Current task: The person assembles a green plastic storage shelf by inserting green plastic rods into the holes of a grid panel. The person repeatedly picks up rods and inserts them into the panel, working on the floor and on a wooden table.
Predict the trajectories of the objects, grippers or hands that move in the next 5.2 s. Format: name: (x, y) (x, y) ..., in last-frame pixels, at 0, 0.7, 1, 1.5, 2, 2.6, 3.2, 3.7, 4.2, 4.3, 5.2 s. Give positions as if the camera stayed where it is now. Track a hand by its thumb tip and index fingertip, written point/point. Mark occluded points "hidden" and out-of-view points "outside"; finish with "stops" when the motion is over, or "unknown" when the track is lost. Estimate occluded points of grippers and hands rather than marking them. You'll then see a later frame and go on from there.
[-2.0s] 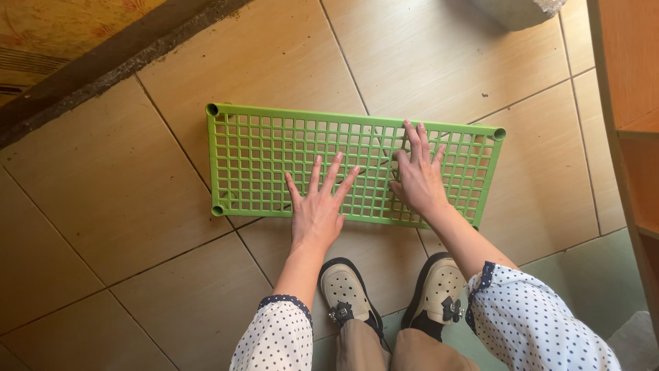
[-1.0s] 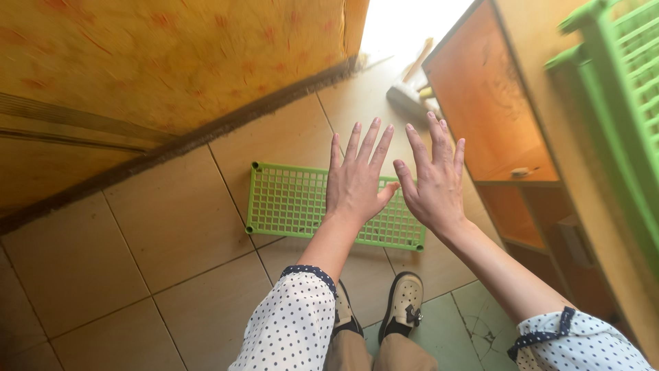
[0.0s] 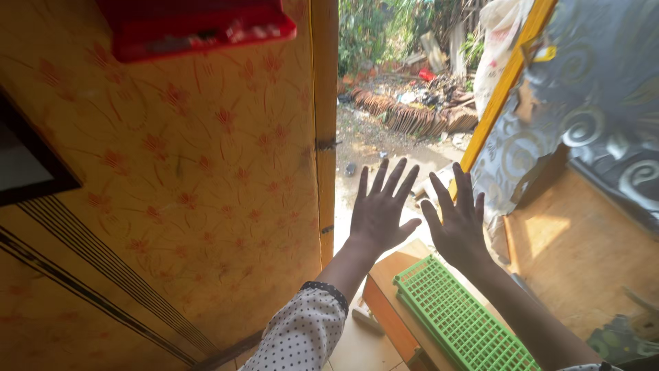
left hand: (421, 221)/(416, 164) (522, 265)/(541, 187) (566, 274)/(590, 203) (572, 307)/(575, 248) (510, 350)/(510, 299) outside/(541, 337) outside outside outside outside outside
right hand: (423, 208)/(432, 176) (547, 250)/(555, 210) (612, 258)/(615, 217) (604, 277)/(607, 239) (530, 343)/(540, 311) outside outside outside outside outside outside

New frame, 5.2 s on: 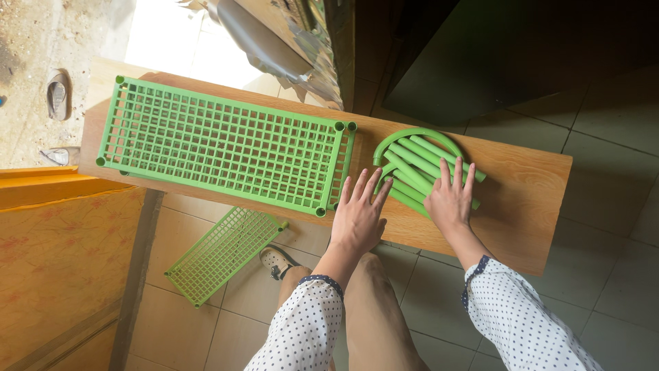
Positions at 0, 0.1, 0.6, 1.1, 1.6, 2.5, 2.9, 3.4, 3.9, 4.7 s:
green plastic rod: (415, 176) (414, 181) (347, 220) (302, 303) (258, 314) (269, 278) (276, 274) (240, 263) (239, 261) (230, 268)
left hand: (383, 223)/(390, 177) (380, 224)/(386, 177) (317, 250)/(310, 205) (238, 303)/(219, 267) (231, 315)/(214, 285) (260, 281)/(245, 259) (262, 282)/(248, 259) (253, 280)/(233, 262) (254, 283)/(233, 264) (246, 267)/(238, 264)
right hand: (434, 194)/(444, 186) (427, 201)/(443, 191) (369, 228)/(378, 219) (321, 244)/(325, 225) (313, 267)/(315, 252) (288, 275)/(287, 261) (298, 279)/(300, 268) (263, 262)/(257, 254) (258, 260)/(253, 251) (261, 263)/(255, 256)

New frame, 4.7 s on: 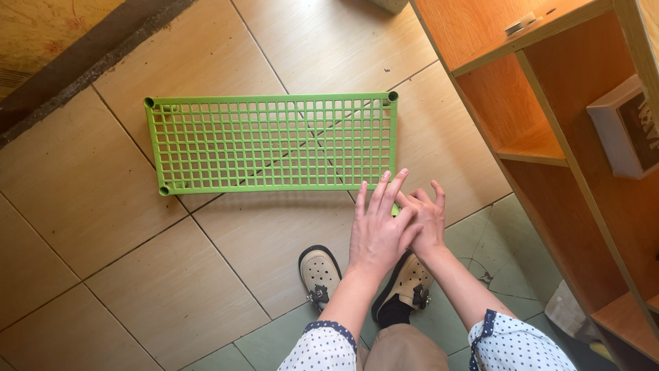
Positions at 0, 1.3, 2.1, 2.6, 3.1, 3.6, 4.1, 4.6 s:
green plastic rod: (397, 207) (403, 197) (402, 195) (406, 193) (409, 192) (410, 196) (414, 200) (399, 198)
left hand: (420, 226)/(410, 211) (387, 227)/(379, 192) (382, 231)/(375, 183) stops
right hand: (393, 211)/(390, 194) (408, 207)/(408, 195) (409, 205)/(415, 200) (408, 204)/(420, 197) (415, 205)/(424, 199) (410, 206)/(423, 201) (416, 212)/(428, 205) (400, 216)/(404, 185)

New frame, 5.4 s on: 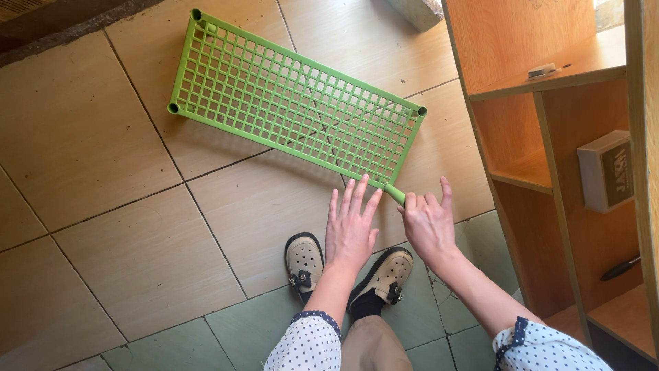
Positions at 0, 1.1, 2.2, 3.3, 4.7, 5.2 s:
green plastic grid panel: (293, 101) (286, 97) (284, 70) stops
green plastic rod: (399, 197) (376, 207) hidden (405, 222) stops
left hand: (375, 232)/(379, 186) (366, 232)/(372, 192) (462, 208)/(505, 102) outside outside outside
right hand: (403, 207)/(413, 205) (385, 216)/(379, 199) (474, 170)/(534, 92) outside outside outside

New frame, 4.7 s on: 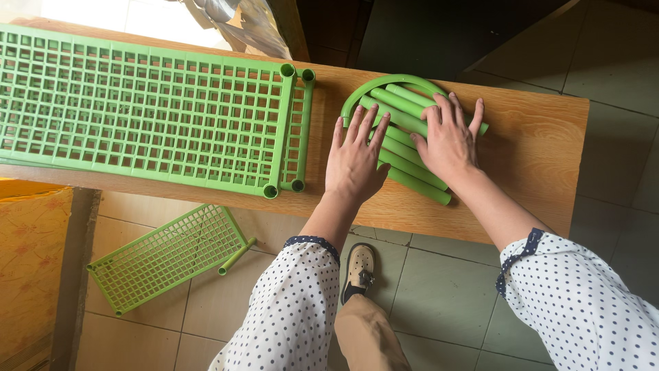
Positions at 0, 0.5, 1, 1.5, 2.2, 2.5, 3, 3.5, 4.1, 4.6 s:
green plastic grid panel: (168, 258) (168, 258) (168, 258) (168, 258) (168, 258) (168, 258) (168, 258) (168, 258) (168, 258) (176, 278)
green plastic rod: (410, 123) (410, 119) (403, 126) (323, 146) (92, 302) (89, 300) (134, 262) (145, 251) (161, 234) (165, 250)
left hand: (389, 165)/(387, 110) (384, 166)/(379, 111) (374, 161)/(363, 103) (294, 145)/(279, 103) (174, 248)/(152, 238) (171, 270)/(138, 255) (182, 275)/(137, 256) (198, 272)/(160, 252) (209, 266)/(176, 246) (213, 265)/(182, 245)
right hand: (415, 137)/(427, 116) (417, 129)/(430, 112) (409, 134)/(420, 115) (331, 138)/(338, 116) (166, 263)/(158, 250) (156, 258)/(141, 251) (183, 240)/(172, 232) (192, 231)/(186, 224) (205, 223)/(200, 214) (205, 244)/(210, 234)

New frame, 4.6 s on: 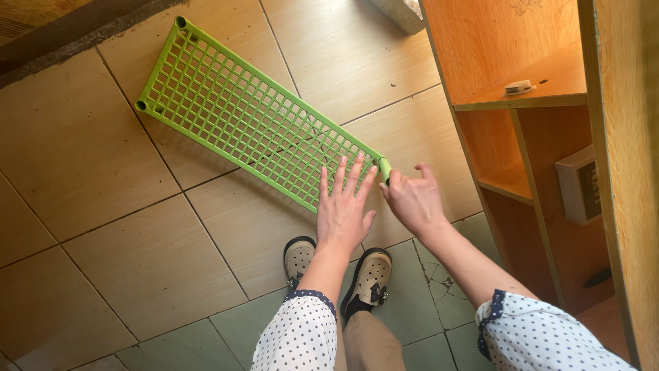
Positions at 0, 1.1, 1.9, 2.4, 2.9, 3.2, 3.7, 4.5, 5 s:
green plastic grid panel: (257, 124) (266, 116) (295, 80) (305, 81) (302, 82) stops
green plastic rod: (388, 173) (404, 169) (407, 174) (424, 156) (414, 162) (426, 156) (418, 182) (433, 165) (418, 168)
left hand: (372, 215)/(374, 165) (372, 215)/(371, 170) (370, 220)/(367, 175) (368, 223)/(365, 179) (371, 223)/(366, 179) (369, 226)/(364, 182) stops
right hand: (382, 184)/(395, 182) (405, 174)/(415, 172) (401, 189)/(415, 189) (420, 156)/(432, 153) (406, 164)/(419, 158) (432, 152)/(443, 143) (416, 206)/(426, 196) (440, 168)/(456, 161) (415, 178)/(425, 172)

